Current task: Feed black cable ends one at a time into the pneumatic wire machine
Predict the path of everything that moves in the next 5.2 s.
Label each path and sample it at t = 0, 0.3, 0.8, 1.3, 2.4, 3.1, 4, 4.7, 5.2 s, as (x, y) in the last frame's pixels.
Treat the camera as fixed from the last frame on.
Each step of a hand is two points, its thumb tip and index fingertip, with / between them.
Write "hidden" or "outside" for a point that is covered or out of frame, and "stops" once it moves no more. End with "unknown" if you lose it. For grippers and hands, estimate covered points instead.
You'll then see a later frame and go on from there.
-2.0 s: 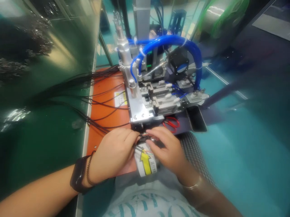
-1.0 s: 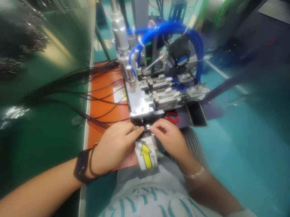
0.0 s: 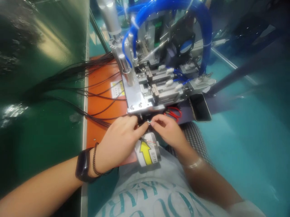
small bunch of black cables: (55, 83) (55, 84) (49, 87) (46, 87) (25, 84) (33, 80) (29, 80) (35, 79) (45, 81)
left hand: (138, 133)/(148, 123) (139, 133)/(148, 123) (138, 131)/(142, 128) (127, 141)/(134, 131) (127, 129)/(130, 129) (138, 135)/(144, 127) (135, 139)/(137, 137) (134, 132)/(145, 124) (137, 131)/(147, 124)
right hand: (152, 123)/(151, 124) (151, 120)/(150, 124) (151, 120)/(151, 122) (152, 121)/(152, 121) (150, 134)/(142, 133) (153, 129)/(152, 127) (148, 131)/(141, 130) (148, 125)/(150, 129) (152, 123)/(152, 126)

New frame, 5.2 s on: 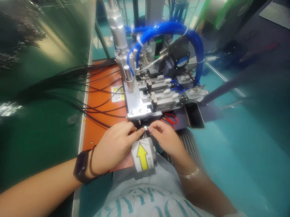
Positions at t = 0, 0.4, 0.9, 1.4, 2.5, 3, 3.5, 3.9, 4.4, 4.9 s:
small bunch of black cables: (52, 84) (55, 85) (61, 85) (60, 87) (50, 88) (39, 88) (32, 89) (33, 87) (47, 86) (57, 80)
left hand: (135, 136)/(144, 129) (136, 137)/(144, 129) (135, 138)/(146, 128) (137, 141)/(141, 133) (126, 147)/(132, 138) (127, 142)/(131, 141) (128, 136)/(133, 130) (138, 141)/(141, 134) (140, 135)/(139, 132) (132, 136)/(143, 129)
right hand: (150, 128)/(149, 131) (150, 127)/(148, 126) (148, 126)/(147, 127) (149, 126)/(150, 129) (151, 130)/(148, 128) (152, 136)/(146, 130) (145, 142)/(141, 139) (153, 136)/(149, 140) (153, 130)/(149, 134) (146, 133)/(149, 140)

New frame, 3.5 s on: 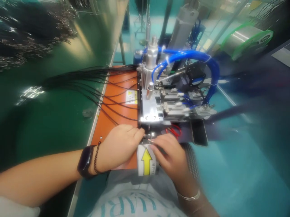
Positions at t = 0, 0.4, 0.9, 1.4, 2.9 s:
small bunch of black cables: (72, 81) (76, 80) (89, 82) (96, 77) (110, 78)
left hand: (136, 138)/(142, 133) (146, 144)/(149, 138) (149, 139)/(148, 136) (141, 138)/(152, 134) (138, 142)/(152, 133)
right hand: (153, 146)/(151, 142) (162, 142)/(157, 145) (163, 137)/(159, 140) (155, 138)/(156, 145) (155, 132)/(155, 136)

